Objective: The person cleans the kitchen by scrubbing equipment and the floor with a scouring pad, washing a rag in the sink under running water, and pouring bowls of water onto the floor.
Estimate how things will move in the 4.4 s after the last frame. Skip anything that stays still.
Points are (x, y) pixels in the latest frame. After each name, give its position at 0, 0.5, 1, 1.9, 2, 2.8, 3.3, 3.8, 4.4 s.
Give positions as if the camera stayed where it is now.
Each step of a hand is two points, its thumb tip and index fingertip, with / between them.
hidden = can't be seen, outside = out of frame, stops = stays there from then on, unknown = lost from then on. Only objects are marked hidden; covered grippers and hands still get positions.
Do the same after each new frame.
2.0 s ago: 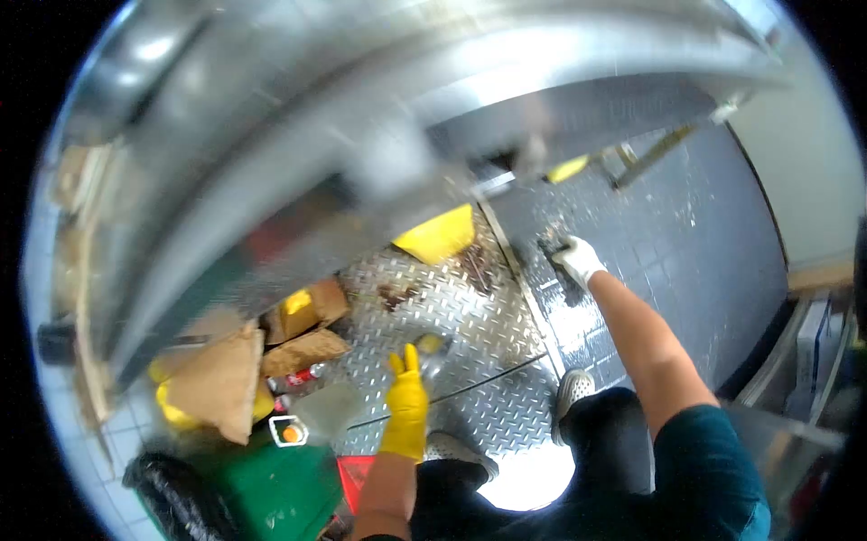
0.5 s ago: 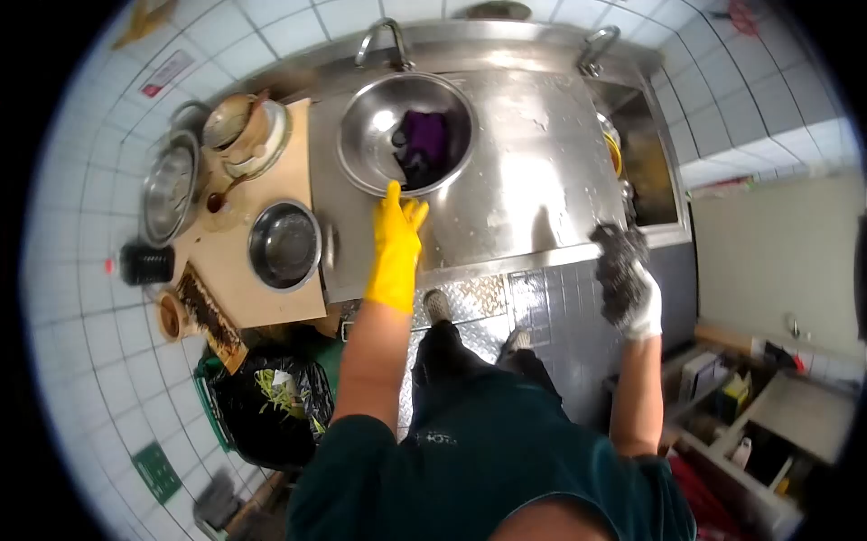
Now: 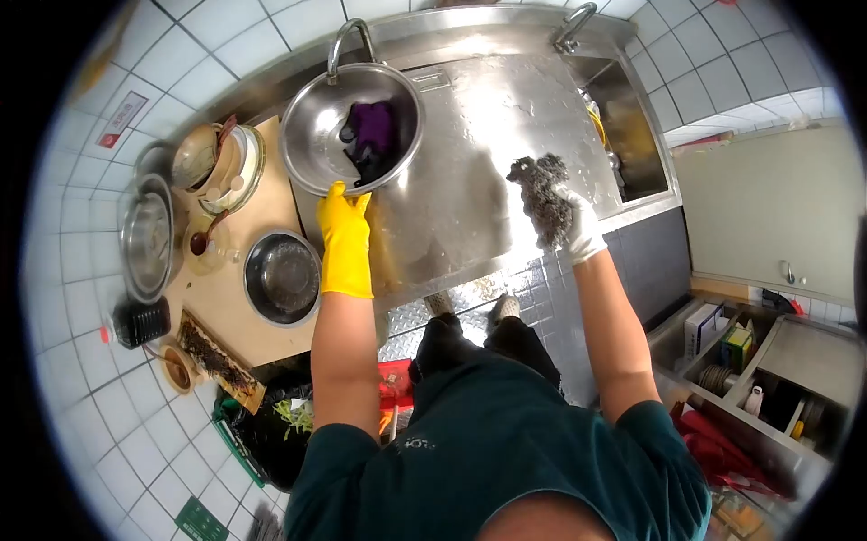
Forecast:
steel wool scouring pad: (542, 197) (509, 170) (294, 310) (229, 304) stops
purple and black rag: (368, 138) (368, 138) (368, 138) (368, 117) (369, 119) (341, 120) (333, 96) (336, 104) (354, 97)
left hand: (338, 183)/(337, 179) (356, 206)/(362, 202) (278, 320)/(267, 305) (381, 143)/(367, 114) (381, 144)/(370, 115) (337, 113)/(316, 96) (332, 94)/(327, 90) (318, 98)/(314, 112) (346, 96)/(326, 81)
right hand: (560, 184)/(537, 182) (514, 151)/(487, 151) (305, 289)/(293, 273) (367, 54)/(366, 72) (365, 60)/(368, 73) (337, 94)/(328, 97) (332, 89)/(328, 91) (336, 77)/(333, 95) (347, 82)/(330, 84)

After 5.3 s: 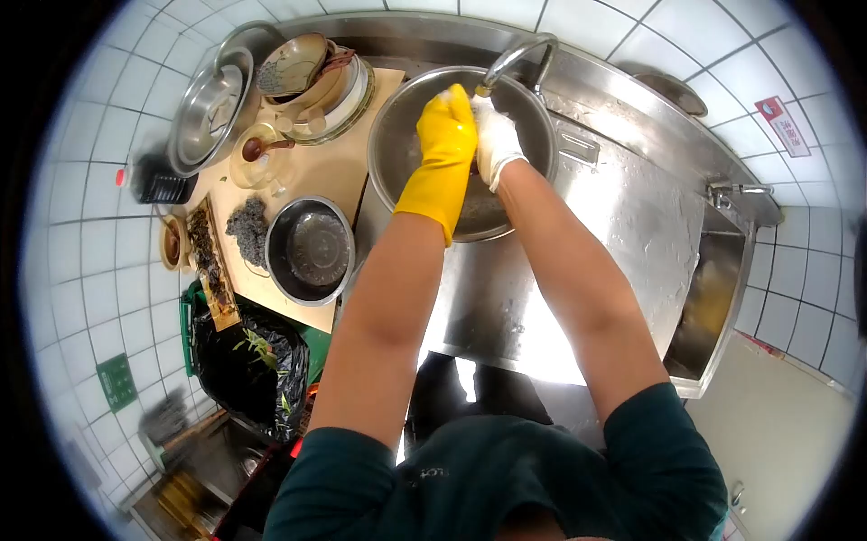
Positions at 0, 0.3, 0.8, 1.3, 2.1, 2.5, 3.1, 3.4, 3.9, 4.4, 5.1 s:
purple and black rag: (473, 122) (479, 129) (476, 107) (469, 100) (455, 123) (460, 127) (461, 112) (469, 151) (464, 143) (486, 147) (478, 130)
left hand: (462, 89)/(457, 101) (460, 94)/(453, 99) (473, 108)/(461, 93) (496, 124)/(497, 103) (451, 117)/(444, 108) (434, 105)/(442, 101) (470, 94)/(467, 105) (463, 99)/(451, 111) (459, 154)/(453, 127) (486, 111)/(472, 120) (470, 148)/(465, 130)
right hand: (482, 92)/(464, 107) (485, 102)/(477, 90) (478, 95)/(469, 105) (475, 98)/(481, 92) (502, 88)/(474, 99) (474, 109)/(473, 99) (475, 95)/(466, 103) (477, 101)/(480, 113) (478, 157)/(482, 151) (493, 104)/(476, 112) (470, 123)/(467, 135)

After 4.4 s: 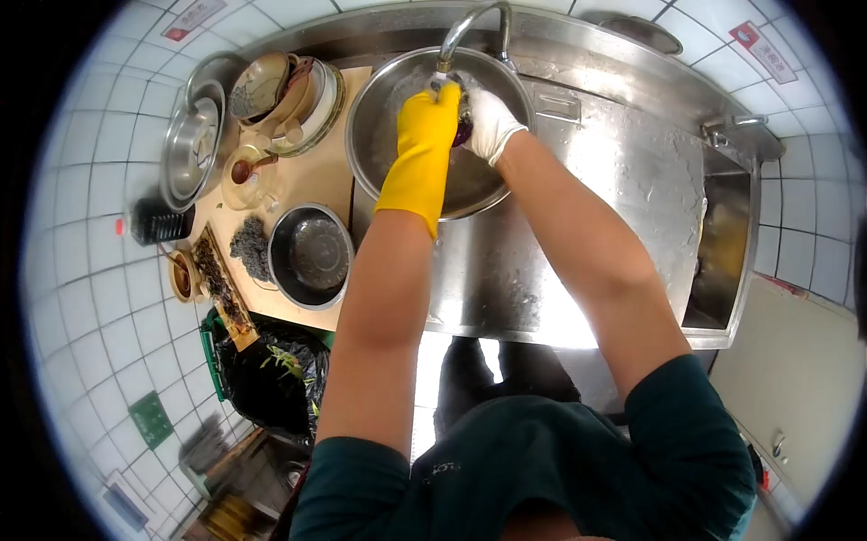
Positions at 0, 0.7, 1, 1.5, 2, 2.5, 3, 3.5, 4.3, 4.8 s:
purple and black rag: (461, 122) (452, 108) (468, 120) (456, 125) (457, 116) (451, 113) (463, 116) (416, 125) (392, 108) (454, 100)
left hand: (452, 86)/(441, 99) (448, 127)/(440, 110) (460, 86)/(450, 81) (455, 146)/(430, 101) (450, 136)/(450, 107) (441, 153)/(428, 115) (457, 122)/(458, 111) (430, 103)/(406, 94) (424, 98)/(429, 92) (508, 92)/(498, 61)
right hand: (458, 78)/(443, 89) (441, 102)/(443, 115) (466, 88)/(451, 97) (462, 101)/(479, 93) (459, 84)/(442, 100) (469, 112)/(481, 103) (472, 76)/(453, 90) (417, 106)/(433, 113) (434, 89)/(419, 95) (488, 55)/(456, 64)

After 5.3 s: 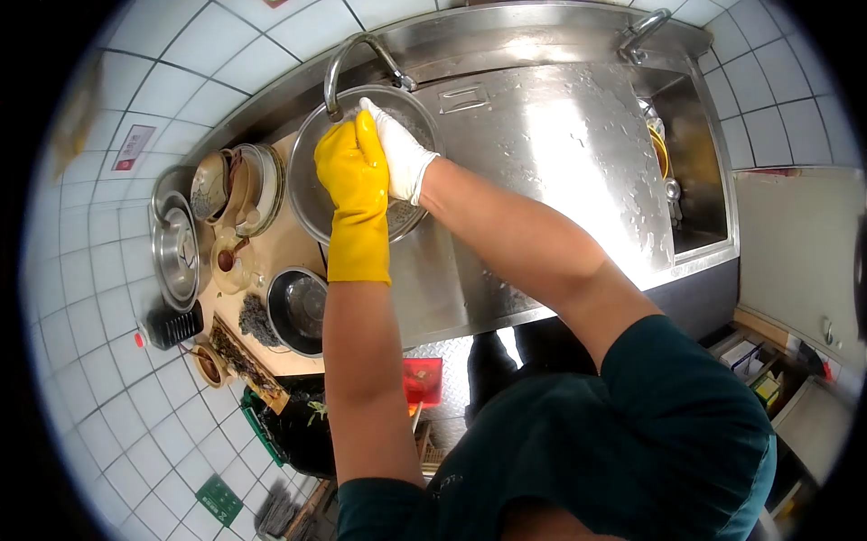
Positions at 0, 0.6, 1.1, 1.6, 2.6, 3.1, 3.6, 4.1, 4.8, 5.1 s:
purple and black rag: (371, 120) (387, 101) (543, 113) (529, 125) stops
small steel bowl: (299, 311) (299, 311) (299, 311) (305, 307) (325, 158) (346, 156) (329, 176) (553, 236) (725, 324) (732, 333)
left hand: (370, 117)/(365, 134) (389, 90)/(381, 97) (542, 118)/(500, 90) (305, 345)/(302, 349) (306, 198)/(291, 187) (335, 227)/(325, 222) (305, 259)/(305, 247) (532, 331)/(523, 319) (724, 365)/(733, 339) (736, 352)/(744, 335)
right hand: (360, 103)/(337, 130) (379, 98)/(363, 105) (540, 93)/(515, 98) (637, 173)/(655, 144) (614, 483)/(624, 486) (598, 501)/(605, 504) (622, 493)/(629, 496) (630, 481)/(626, 481) (616, 491)/(611, 490) (613, 492)/(605, 492)

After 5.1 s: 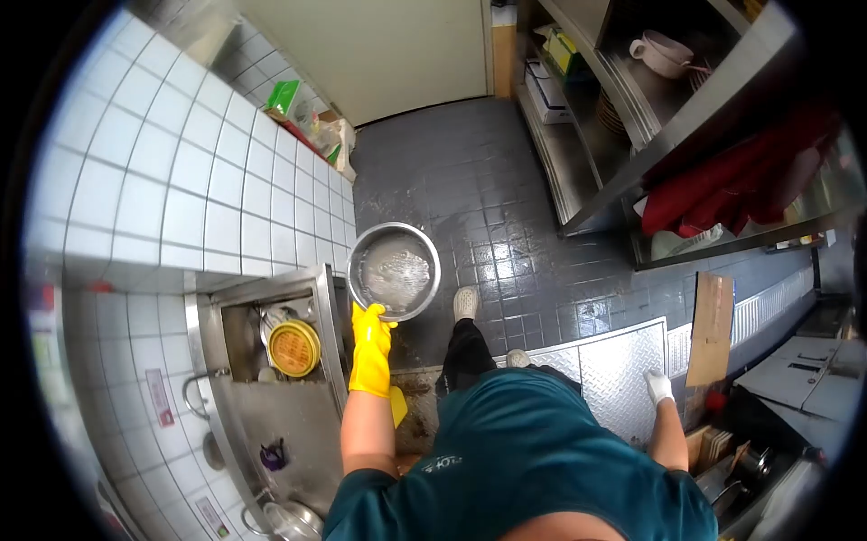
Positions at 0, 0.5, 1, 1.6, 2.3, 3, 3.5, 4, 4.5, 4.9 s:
small steel bowl: (393, 272) (422, 219) (416, 176) (429, 121) (418, 131) (488, 149) (411, 59) (320, 85) (266, 429) outside
left hand: (382, 306)/(369, 285) (397, 242)/(397, 225) (391, 195)/(392, 181) (412, 134)/(411, 126) (409, 137)/(405, 133) (481, 154)/(481, 143) (398, 66)/(405, 51) (321, 100)/(309, 84) (288, 442)/(275, 452) outside
right hand: (645, 372)/(649, 372) (614, 412)/(614, 416) (570, 436)/(575, 441) (576, 291)/(575, 290) (542, 279)/(540, 281) (503, 257)/(505, 263) (544, 226)/(548, 236) (556, 180)/(557, 183) (519, 191)/(521, 192) (480, 198)/(485, 195)

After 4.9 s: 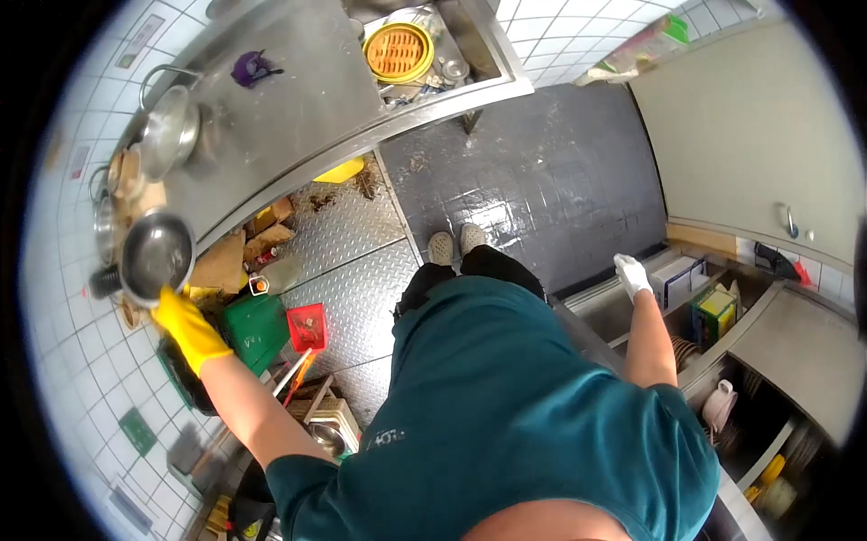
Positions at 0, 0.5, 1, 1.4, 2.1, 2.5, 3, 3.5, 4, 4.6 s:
small steel bowl: (157, 257) (128, 248) (140, 153) (160, 135) (151, 145) (153, 147) (253, 98) (514, 131) (612, 183) (600, 156)
left hand: (168, 283)/(158, 278) (136, 274)/(119, 276) (135, 169)/(118, 174) (154, 154)/(141, 158) (153, 171)/(149, 173) (144, 184)/(144, 184) (221, 133)/(216, 136) (468, 140)/(473, 132) (589, 177)/(596, 167) (592, 150)/(595, 144)
right hand: (616, 258)/(615, 258) (595, 244)/(592, 249) (535, 303)/(534, 308) (496, 359)/(496, 365) (492, 326)/(490, 323) (483, 373)/(496, 374) (561, 451)/(571, 471) (636, 472)/(638, 504) (710, 447)/(703, 487) (716, 429)/(717, 453)

